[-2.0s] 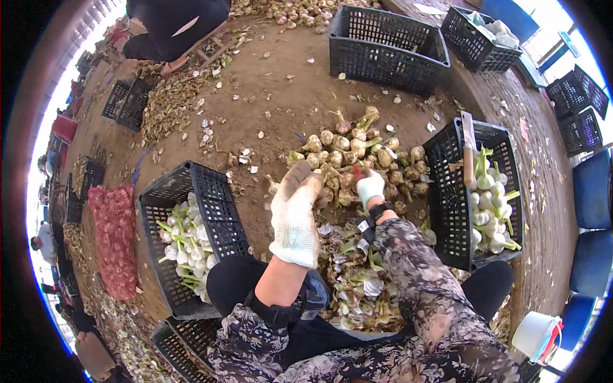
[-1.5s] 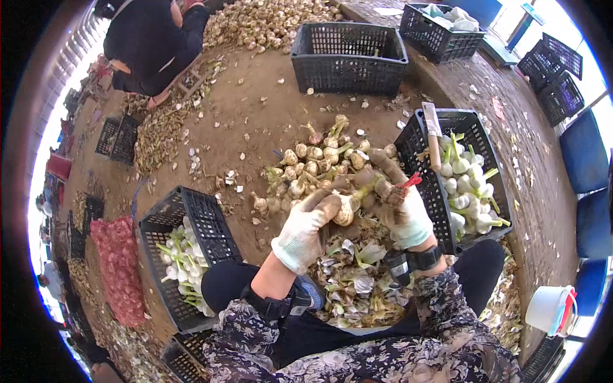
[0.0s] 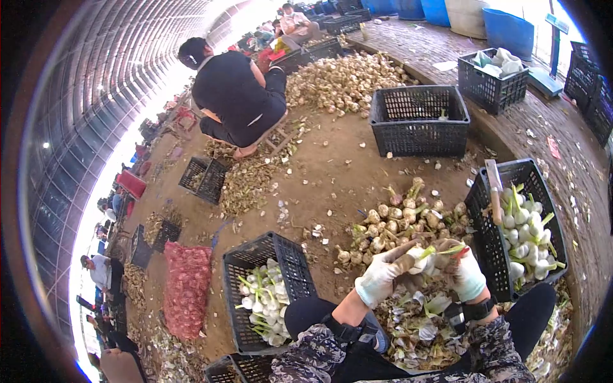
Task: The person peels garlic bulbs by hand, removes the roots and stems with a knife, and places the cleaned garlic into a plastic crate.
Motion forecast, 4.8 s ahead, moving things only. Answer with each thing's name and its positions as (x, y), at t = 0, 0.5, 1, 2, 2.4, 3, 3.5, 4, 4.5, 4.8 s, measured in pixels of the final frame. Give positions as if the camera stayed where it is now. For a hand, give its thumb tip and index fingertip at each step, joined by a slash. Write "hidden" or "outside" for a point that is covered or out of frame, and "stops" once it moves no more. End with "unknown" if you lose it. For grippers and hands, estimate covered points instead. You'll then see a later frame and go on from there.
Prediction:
garlic bulb with green stem: (418, 259) (411, 253) (421, 259) (393, 265) (410, 260) hidden hidden hidden hidden hidden
garlic bulb with green stem: hidden hidden hidden hidden hidden hidden (410, 245) (424, 246) (420, 250) (416, 250)
left hand: (412, 255)/(416, 242) (415, 262)/(412, 235) (424, 269)/(420, 244) (390, 247)/(393, 226) (371, 237)/(375, 228) (339, 242)/(327, 227) (398, 243)/(404, 234) (424, 260)/(416, 231) (419, 262)/(412, 234) (407, 245)/(411, 234)
right hand: (438, 262)/(436, 250) (443, 272)/(440, 264) (442, 253)/(438, 250) (430, 260)/(428, 254) (419, 259)/(417, 249) (397, 246)/(400, 237) (415, 247)/(412, 230) (436, 244)/(432, 232) (433, 248)/(427, 239) (430, 256)/(428, 244)

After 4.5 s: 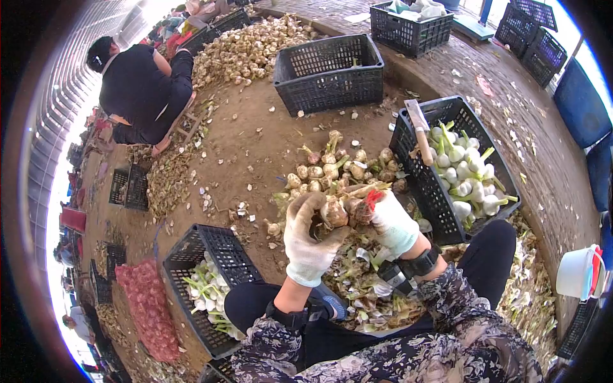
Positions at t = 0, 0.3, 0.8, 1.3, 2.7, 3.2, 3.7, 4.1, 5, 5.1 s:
garlic bulb with green stem: (334, 212) (331, 212) (331, 206) (333, 213) (320, 231) (321, 220) (306, 228) (303, 226) hidden hidden
left hand: (338, 226)/(318, 195) (316, 209)/(320, 195) (319, 209)/(322, 187) (332, 223)/(326, 190) (310, 213)/(312, 194) (308, 205)/(310, 191) (294, 215)/(293, 190) (291, 208)/(288, 189) (256, 213)/(245, 203) (293, 212)/(288, 200)
right hand: (349, 207)/(341, 198) (351, 215)/(344, 202) (372, 205)/(352, 199) (380, 229)/(377, 226) (348, 219)/(343, 214) (365, 227)/(365, 224) (372, 219)/(368, 220) (338, 212)/(332, 196) (339, 218)/(328, 210) (352, 212)/(326, 202)

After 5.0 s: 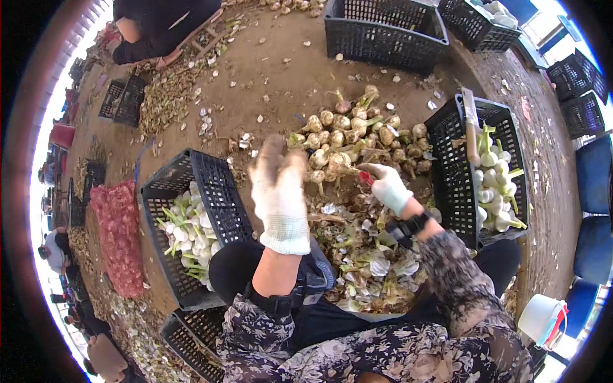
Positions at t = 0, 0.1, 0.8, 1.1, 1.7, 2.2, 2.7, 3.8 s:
garlic bulb with green stem: (340, 165) (356, 169) (404, 178) (401, 177) (387, 180) (406, 180) (398, 191) (411, 209)
left hand: (295, 156)/(277, 138) (346, 169)/(335, 149) (418, 202)/(404, 154) (405, 205)/(395, 153) (376, 167)/(385, 159) (402, 186)/(391, 151) (415, 214)/(396, 160) (413, 222)/(401, 168)
right hand: (369, 184)/(359, 171) (403, 187)/(380, 167) (424, 196)/(416, 172) (423, 183)/(416, 167) (414, 189)/(412, 176) (456, 185)/(447, 175) (409, 224)/(408, 207) (445, 190)/(435, 185)

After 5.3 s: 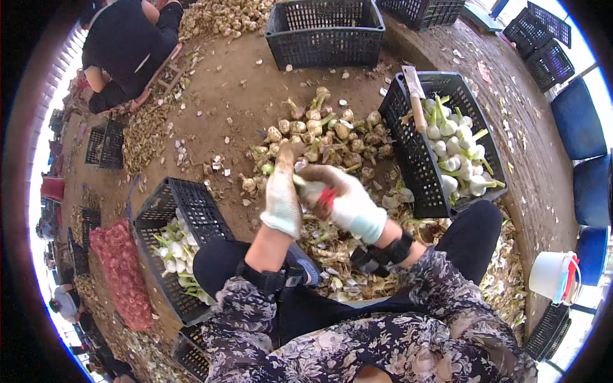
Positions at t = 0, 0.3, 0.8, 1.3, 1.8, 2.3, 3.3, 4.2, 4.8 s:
garlic bulb with green stem: (313, 194) (382, 127) hidden hidden hidden hidden hidden hidden hidden
garlic bulb with green stem: hidden hidden (329, 184) (331, 168) (308, 163) (321, 174) (271, 160) (279, 153) (318, 160)
cleaver knife with wooden handle: (416, 98) (416, 98) (416, 98) (415, 93) (389, 83) (313, 200) (342, 182) (420, 97) (424, 100)
left hand: (275, 149)/(297, 148) (230, 152)/(236, 148) (260, 156)/(264, 147) (331, 170)/(330, 150) (328, 172)/(318, 152) (340, 202)/(342, 191) (260, 144)/(270, 148) (250, 136)/(283, 135) (283, 149)/(302, 146)
right hand: (311, 191)/(313, 168) (379, 172)/(373, 152) (337, 181)/(333, 173) (401, 112)/(405, 108) (405, 126)/(400, 119) (368, 214)/(360, 200) (315, 228)/(318, 217) (415, 106)/(423, 106) (357, 160)/(350, 148)

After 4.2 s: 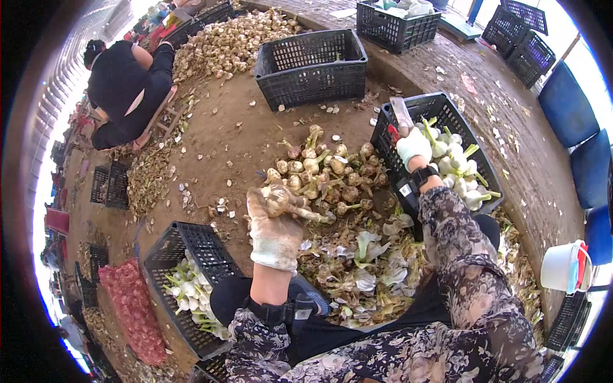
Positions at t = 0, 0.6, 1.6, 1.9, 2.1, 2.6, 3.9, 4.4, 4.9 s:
garlic bulb with green stem: (278, 201) (314, 203) (325, 212) (329, 214) (328, 215) (329, 217) (339, 221) stops
left hand: (250, 188)/(279, 184) (281, 196)/(298, 191) (346, 231)/(319, 190) (347, 228)/(323, 189) (323, 217)/(318, 191) (335, 226)/(329, 193) (343, 235)/(335, 201) (341, 233)/(334, 197) (345, 231)/(333, 195)
right hand: (401, 136)/(409, 135) (348, 202)/(341, 191) (344, 208)/(341, 198) (349, 215)/(346, 208) (352, 209)/(346, 199) (357, 211)/(355, 200) (363, 208)/(366, 203) (369, 200)/(359, 197) (359, 218)/(361, 213)

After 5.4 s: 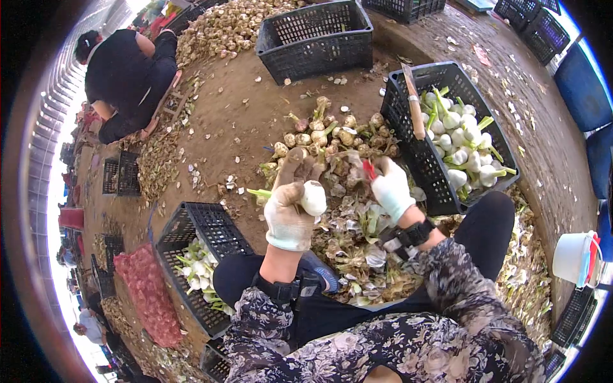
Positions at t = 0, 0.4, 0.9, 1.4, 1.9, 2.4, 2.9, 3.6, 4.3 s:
garlic bulb with green stem: (311, 198) (311, 208) (315, 212) (313, 212) (312, 212) (309, 219) (299, 213) (312, 219) (311, 218)
left hand: (296, 185)/(299, 154) (295, 183)/(290, 151) (303, 197)/(292, 148) (295, 189)/(290, 157) (295, 192)/(294, 159) (297, 186)/(308, 163) (286, 183)/(293, 161) (293, 186)/(298, 162) (290, 186)/(298, 164)
right hand: (365, 184)/(365, 181) (338, 186)/(343, 188) (333, 207)/(340, 208) (332, 207)/(330, 207) (328, 215)/(330, 209) (333, 214)/(324, 190) (339, 249)/(336, 240) (330, 224)/(326, 221) (326, 231)/(321, 231)

